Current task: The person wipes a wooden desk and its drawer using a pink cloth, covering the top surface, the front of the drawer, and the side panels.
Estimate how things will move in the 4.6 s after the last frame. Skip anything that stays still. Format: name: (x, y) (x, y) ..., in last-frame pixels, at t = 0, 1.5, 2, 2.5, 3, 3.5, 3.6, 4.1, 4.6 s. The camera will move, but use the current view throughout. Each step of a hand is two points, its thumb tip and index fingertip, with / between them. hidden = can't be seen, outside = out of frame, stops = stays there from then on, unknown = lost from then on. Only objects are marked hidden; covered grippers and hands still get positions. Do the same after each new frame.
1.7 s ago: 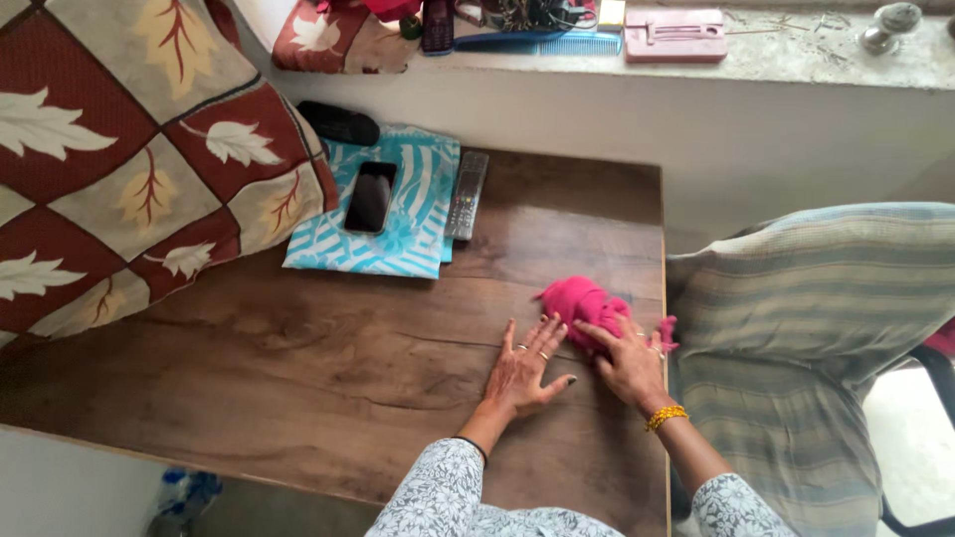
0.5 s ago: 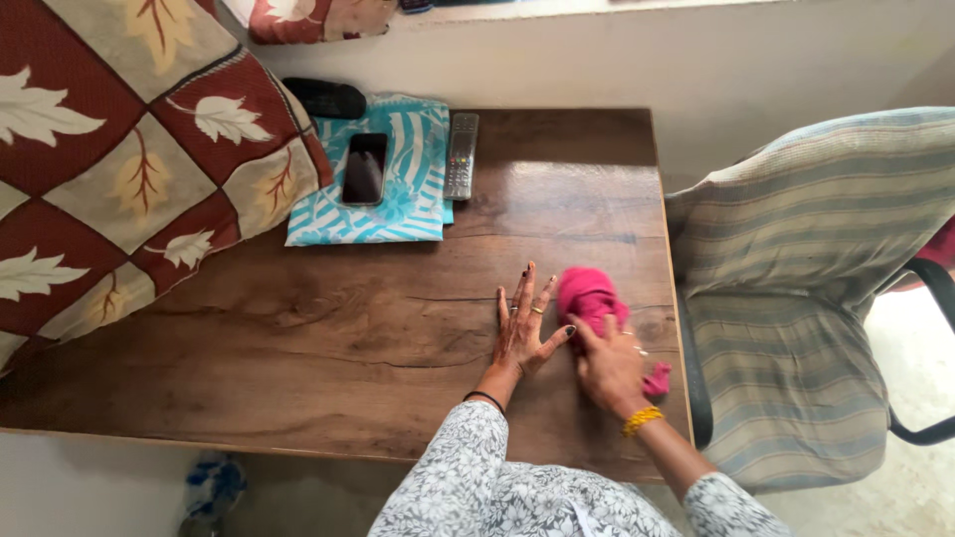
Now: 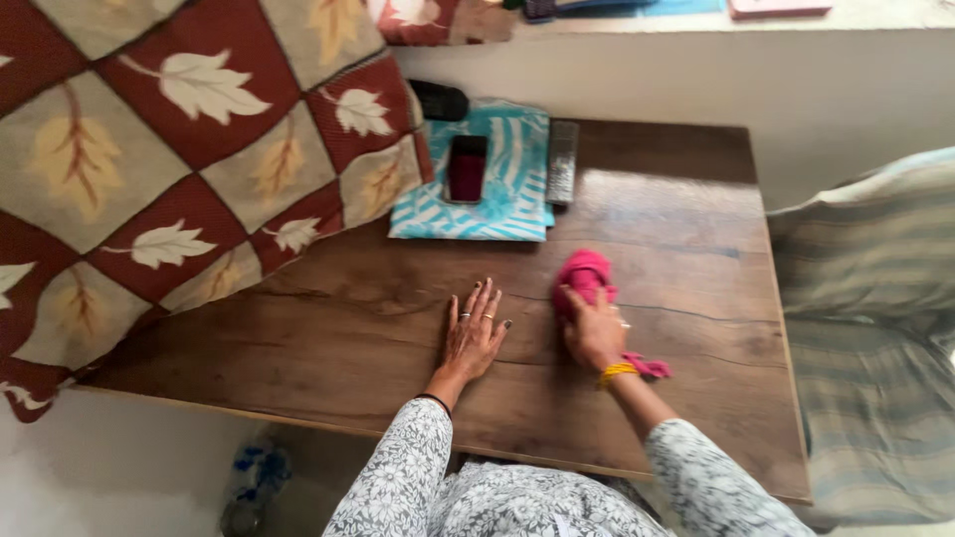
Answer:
pink cloth: (585, 283) (294, 282) (367, 270) (236, 344) (402, 307) (466, 314) (496, 317) (563, 315) (687, 300)
left hand: (508, 325)/(499, 289) (276, 300)/(256, 276) (281, 307)/(263, 288) (231, 342)/(202, 341) (375, 331)/(349, 303) (458, 328)/(443, 294) (470, 330)/(458, 295) (542, 346)/(532, 291) (600, 326)/(581, 276)
right hand: (567, 325)/(566, 285) (317, 313)/(303, 300) (369, 308)/(360, 284) (266, 380)/(254, 368) (404, 358)/(392, 326) (456, 376)/(461, 334) (489, 373)/(490, 332) (549, 361)/(549, 318) (666, 343)/(671, 305)

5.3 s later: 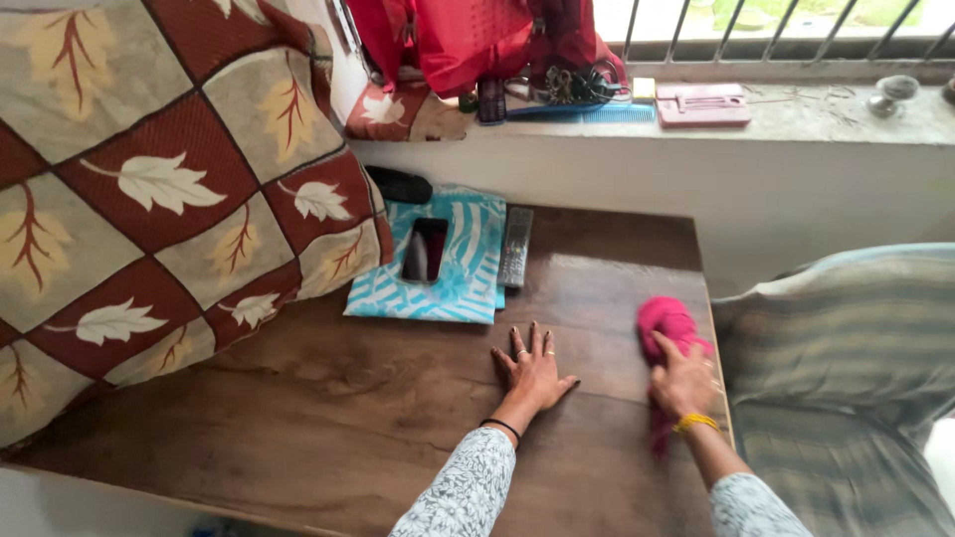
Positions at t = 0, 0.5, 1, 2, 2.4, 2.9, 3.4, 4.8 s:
pink cloth: (668, 330) (586, 291) (600, 273) (699, 363) (678, 417) (734, 442) (700, 445) (577, 461)
left hand: (575, 382)/(548, 332) (585, 357)/(559, 294) (575, 354)/(559, 288) (623, 442)/(612, 363) (643, 470)/(630, 384) (658, 494)/(643, 421) (629, 497)/(633, 455) (409, 515)/(392, 470)
right hand: (660, 370)/(660, 334) (593, 334)/(577, 300) (609, 314)/(595, 283) (685, 403)/(684, 372) (668, 471)/(664, 432) (707, 489)/(715, 449) (676, 502)/(682, 458) (553, 503)/(558, 464)

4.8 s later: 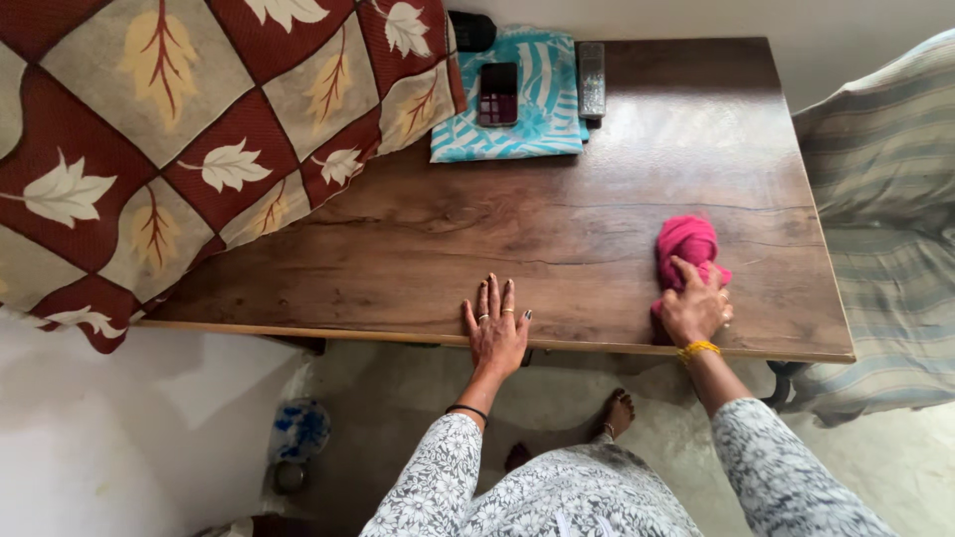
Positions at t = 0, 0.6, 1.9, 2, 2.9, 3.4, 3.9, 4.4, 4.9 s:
pink cloth: (688, 252) (545, 264) (816, 188) (821, 206) (752, 237) (672, 233) (575, 222) (422, 235) (446, 205)
left hand: (530, 317)/(509, 281) (539, 306)/(518, 283) (773, 285)/(763, 234) (776, 285)/(765, 234) (710, 288)/(714, 251) (567, 274)/(562, 238) (455, 263)/(443, 228) (410, 253)/(392, 221) (408, 250)/(386, 220)
right hand: (664, 293)/(668, 258) (561, 312)/(545, 281) (791, 225)/(801, 190) (799, 245)/(806, 210) (738, 284)/(732, 250) (653, 272)/(655, 234) (569, 272)/(564, 229) (440, 273)/(424, 251) (456, 245)/(440, 215)

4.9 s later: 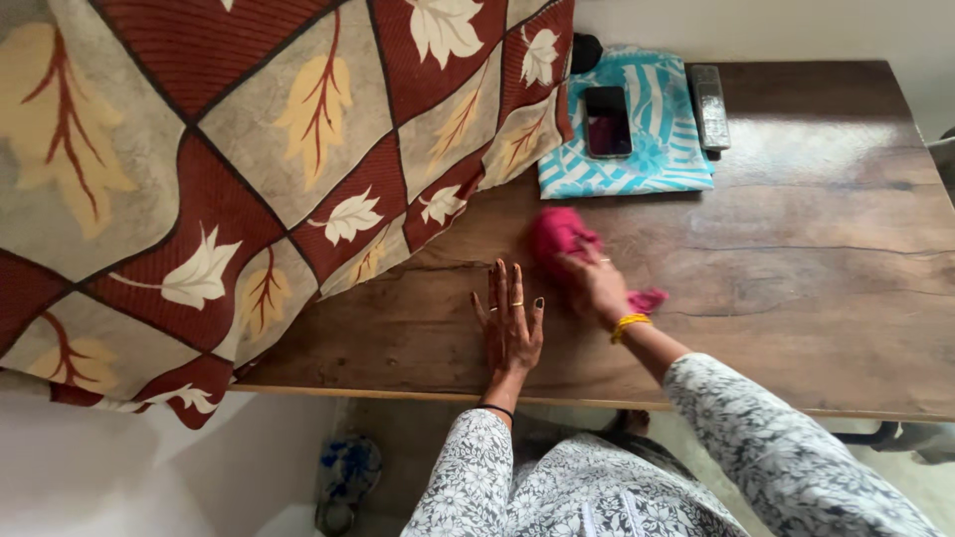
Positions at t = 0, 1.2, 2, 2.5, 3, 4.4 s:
pink cloth: (566, 245) (455, 305) (409, 321) (509, 353) (723, 323) (915, 294)
left hand: (540, 300)/(514, 265) (431, 326)/(396, 306) (421, 327)/(385, 311) (504, 350)/(488, 316) (561, 356)/(541, 318) (827, 352)/(826, 309)
right hand: (576, 290)/(559, 255) (494, 346)/(461, 323) (455, 346)/(438, 341) (526, 401)/(505, 388) (723, 384)/(715, 335) (909, 354)/(908, 306)

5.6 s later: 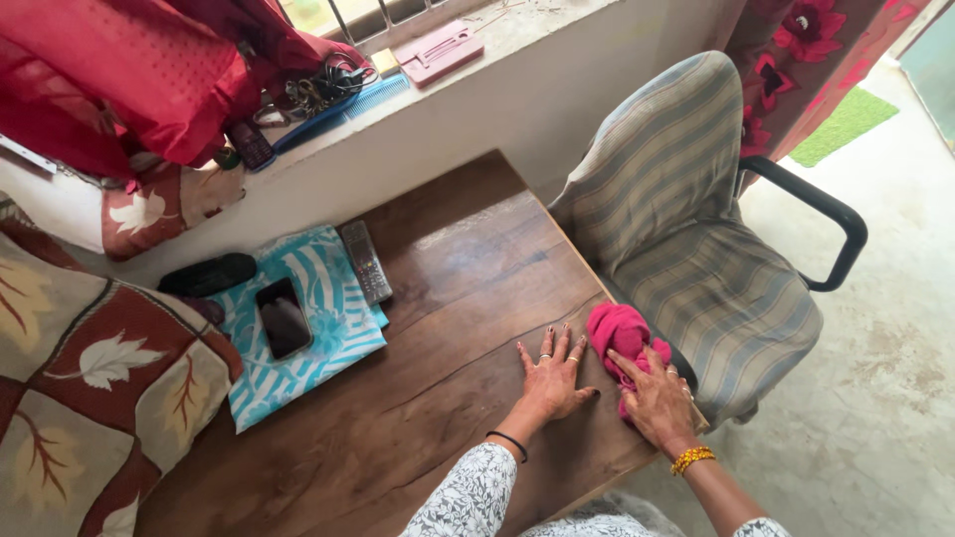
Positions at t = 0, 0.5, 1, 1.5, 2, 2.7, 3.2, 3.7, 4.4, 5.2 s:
pink cloth: (622, 339) (592, 250) (601, 233) (556, 176) (527, 140) (577, 197) (633, 276) (654, 316) (606, 441) outside
left hand: (596, 392)/(582, 335) (610, 327)/(581, 284) (609, 293)/(559, 246) (579, 236)/(542, 204) (557, 217)/(534, 186) (588, 241)/(577, 187) (661, 335)/(633, 272) (687, 386)/(650, 320) (581, 477)/(572, 437) outside/(433, 530)
right hand: (624, 388)/(613, 348) (590, 286)/(580, 258) (611, 273)/(591, 246) (563, 207)/(544, 187) (530, 170)/(521, 133) (592, 242)/(577, 212) (656, 325)/(632, 293) (679, 365)/(653, 338) (619, 497)/(588, 457) outside

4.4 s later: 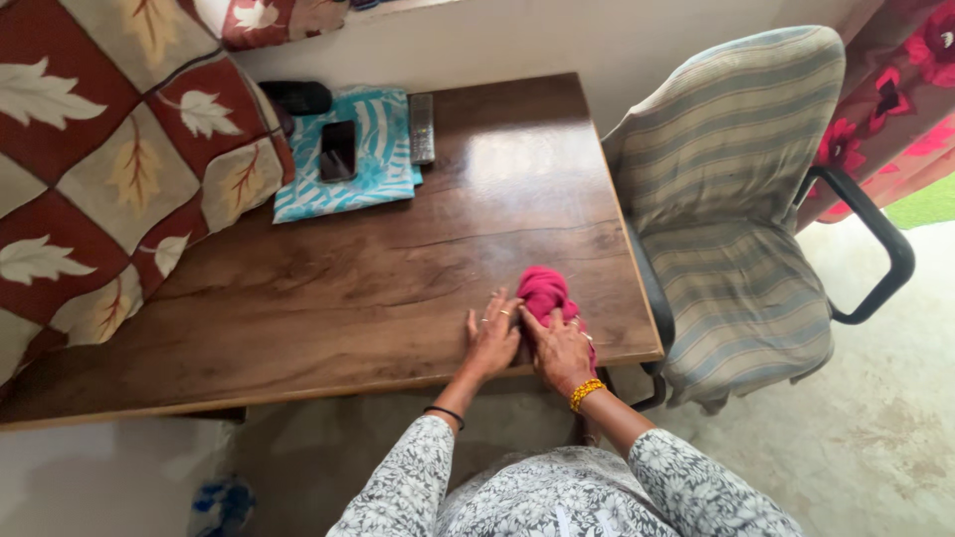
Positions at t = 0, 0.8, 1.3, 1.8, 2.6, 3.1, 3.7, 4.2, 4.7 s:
pink cloth: (546, 300) (426, 340) (472, 306) (601, 300) (640, 267) (660, 276) (677, 279) (688, 268) (659, 275)
left hand: (519, 333)/(523, 298) (415, 335)/(386, 312) (430, 347)/(403, 316) (540, 354)/(523, 321) (630, 300)/(604, 282) (650, 301)/(630, 271) (652, 293)/(635, 271) (666, 289)/(633, 261) (631, 315)/(612, 281)
right hand: (541, 348)/(526, 305) (458, 373)/(431, 356) (482, 356)/(468, 326) (594, 350)/(591, 313) (649, 314)/(635, 283) (677, 316)/(654, 293) (704, 324)/(675, 304) (709, 303)/(685, 274) (668, 329)/(644, 298)

